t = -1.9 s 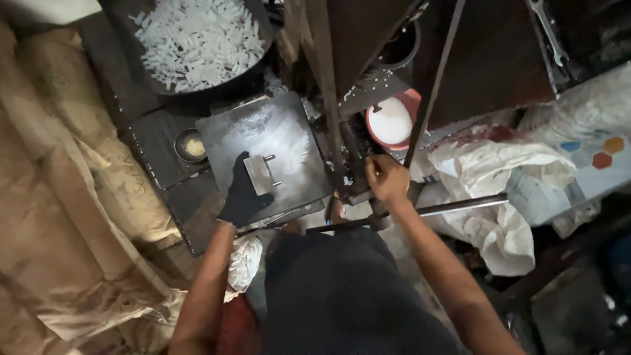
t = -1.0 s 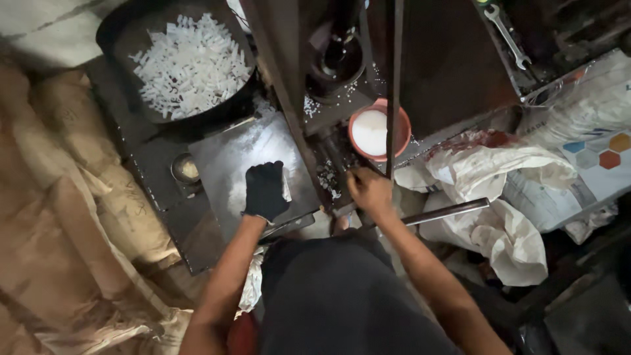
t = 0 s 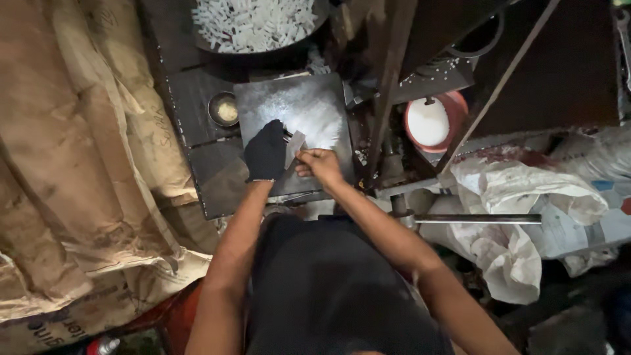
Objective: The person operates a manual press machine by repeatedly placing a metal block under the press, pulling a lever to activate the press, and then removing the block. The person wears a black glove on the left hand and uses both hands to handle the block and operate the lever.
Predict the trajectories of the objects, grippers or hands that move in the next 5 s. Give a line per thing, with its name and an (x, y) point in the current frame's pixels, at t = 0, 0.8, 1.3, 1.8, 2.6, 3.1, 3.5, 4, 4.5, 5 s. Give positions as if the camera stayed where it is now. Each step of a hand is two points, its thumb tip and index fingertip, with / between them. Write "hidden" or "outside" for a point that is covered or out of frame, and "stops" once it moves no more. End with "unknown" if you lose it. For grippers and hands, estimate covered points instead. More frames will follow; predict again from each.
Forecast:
steel mold block with guide pins: (280, 148) (274, 157) (275, 169) (288, 149) (288, 149) (273, 149) (286, 139) (327, 109) (329, 99) (331, 98)
plain steel mold half: hidden hidden hidden hidden (333, 138) (299, 156) (294, 146) (334, 118) (337, 104) (342, 103)
metal insert plate with core pins: (294, 150) (288, 154) (274, 161) hidden hidden hidden hidden hidden hidden hidden
left hand: (277, 127)/(278, 126) (276, 178)/(256, 156) (290, 174)/(265, 162) (328, 172)/(322, 162) (335, 146)/(326, 136) (262, 166)/(255, 155) (297, 160)/(270, 133) (330, 134)/(319, 106) (343, 114)/(332, 89) (348, 107)/(336, 85)
right hand: (300, 154)/(297, 157) (317, 137)/(314, 135) (286, 152)/(279, 146) (381, 166)/(382, 164) (377, 174)/(376, 171) (292, 165)/(307, 139) (314, 163)/(315, 151) (409, 153)/(411, 150) stops

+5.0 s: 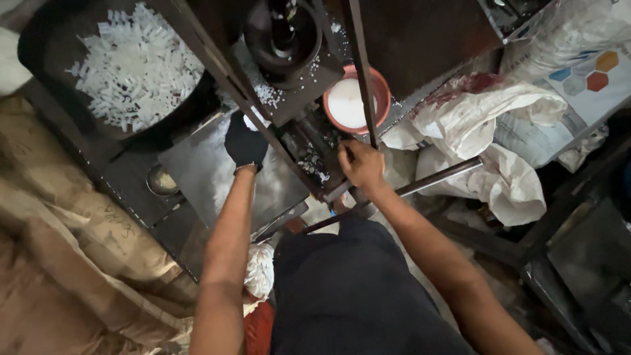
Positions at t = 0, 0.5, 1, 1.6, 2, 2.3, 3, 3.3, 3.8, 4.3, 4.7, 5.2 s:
steel mold block with guide pins: (252, 119) (252, 117) (260, 110) (265, 113) stops
left hand: (269, 122)/(246, 107) (260, 122)/(243, 105) (267, 124)/(258, 111) (278, 119)/(279, 112) (238, 200)/(239, 194) (272, 219)/(271, 216) (306, 252)/(297, 249) (304, 263)/(293, 262) (314, 250)/(299, 251) (303, 195)/(295, 182) (303, 156)/(311, 159) (301, 155)/(310, 162)
right hand: (340, 147)/(342, 142) (340, 148)/(342, 143) (340, 144)/(343, 140) (342, 148)/(345, 143) (382, 189)/(385, 180) (362, 184)/(358, 184) (460, 123)/(449, 132) (443, 130)/(434, 134) (439, 126)/(430, 134) (593, 17)/(588, 3) outside outside

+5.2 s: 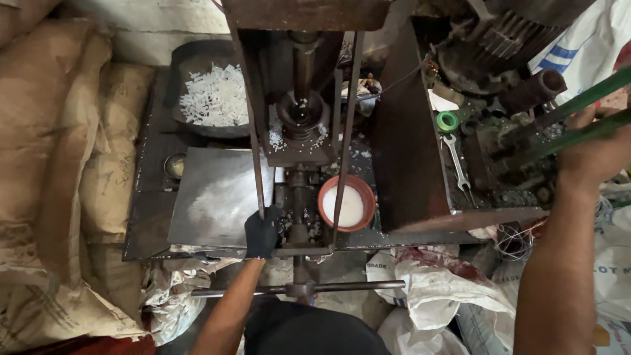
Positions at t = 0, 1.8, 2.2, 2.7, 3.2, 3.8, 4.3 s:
green press lever: (582, 135) (570, 141) hidden hidden hidden hidden hidden
left hand: (274, 207)/(279, 218) (271, 217)/(275, 217) (240, 304)/(237, 287) (233, 296)/(228, 289) (245, 284)/(237, 285) (207, 279)/(212, 279) (234, 232)/(238, 238)
right hand: (587, 117)/(583, 121) (618, 194)/(611, 191) (438, 266)/(420, 260) (418, 266)/(410, 275) (424, 270)/(406, 279) (206, 282)/(214, 272) (263, 223)/(261, 229)

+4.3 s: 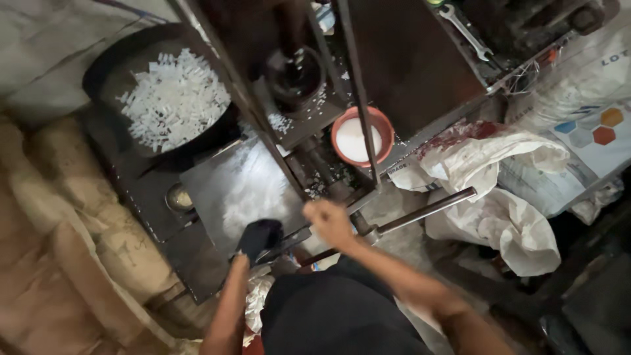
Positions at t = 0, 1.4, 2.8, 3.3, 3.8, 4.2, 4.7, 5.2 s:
steel mold block with guide pins: (283, 150) (249, 203) (242, 211) (240, 211) (240, 211) (240, 211) (243, 209) (253, 214)
plain steel mold half: hidden (260, 207) (257, 217) (269, 222) (276, 186) hidden hidden hidden
left hand: (274, 227)/(279, 229) (260, 215)/(231, 206) (238, 243)/(230, 233) (270, 263)/(258, 242) (284, 185)/(278, 174) (288, 159)/(285, 153) (259, 224)/(234, 194) (245, 205)/(248, 192)
right hand: (310, 208)/(310, 213) (315, 136)/(316, 138) (250, 236)/(262, 193) (265, 242)/(271, 198) (337, 188)/(337, 182) (336, 188)/(339, 181) (343, 183)/(343, 179) (336, 182)/(341, 183)

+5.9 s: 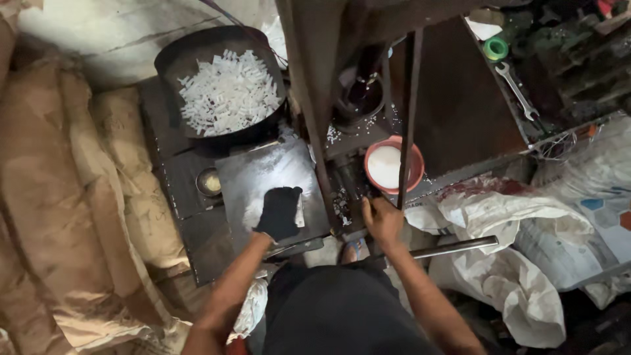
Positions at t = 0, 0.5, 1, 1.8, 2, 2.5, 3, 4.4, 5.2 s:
steel mold block with guide pins: (292, 210) (264, 210) (261, 208) (264, 219) (263, 220) (261, 217) (266, 214) (272, 202) (307, 148)
plain steel mold half: hidden hidden hidden hidden hidden hidden hidden (283, 208) (318, 144)
metal insert plate with core pins: hidden (271, 210) (274, 209) (271, 216) (253, 210) (255, 216) hidden hidden hidden
left hand: (296, 224)/(298, 192) (260, 191)/(258, 186) (258, 195)/(257, 191) (271, 238)/(242, 217) (276, 235)/(239, 216) (271, 229)/(252, 226) (316, 176)/(310, 164) (279, 218)/(258, 198) (312, 167)/(296, 145)
right hand: (363, 199)/(370, 205) (312, 230)/(311, 225) (284, 213)/(283, 216) (278, 173)/(276, 168) (261, 194)/(245, 174) (266, 218)/(257, 209) (366, 194)/(369, 190) (280, 215)/(293, 195) (364, 195)/(366, 192)

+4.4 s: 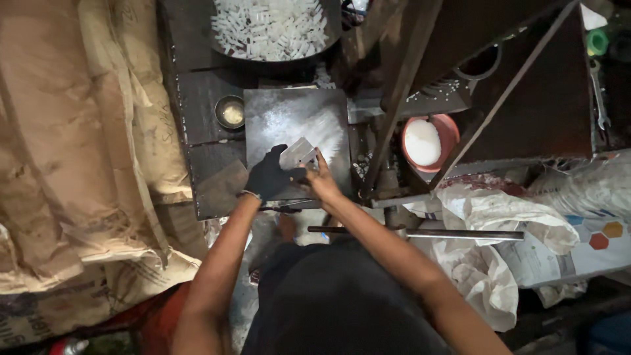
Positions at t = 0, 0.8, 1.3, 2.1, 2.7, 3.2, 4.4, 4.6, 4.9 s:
steel mold block with guide pins: (296, 153) (347, 104) (355, 97) (350, 117) stops
plain steel mold half: (307, 162) (360, 103) (362, 100) hidden hidden hidden hidden hidden hidden
steel T-bar clamp handle: (396, 233) (396, 233) (396, 233) (377, 230) (368, 230) (375, 228) (406, 237) stops
left hand: (303, 172)/(283, 146) (347, 125)/(335, 97) (359, 108)/(350, 93) (292, 168)/(295, 166) (315, 241)/(313, 233) (297, 251)/(288, 248) (362, 173)/(351, 156) (369, 162)/(367, 165) (369, 161)/(368, 165)
right hand: (302, 168)/(316, 150) (398, 168)/(400, 165) (395, 168)/(396, 166) (421, 223)/(426, 216) (419, 215)/(406, 211) (486, 190)/(472, 192) outside outside outside

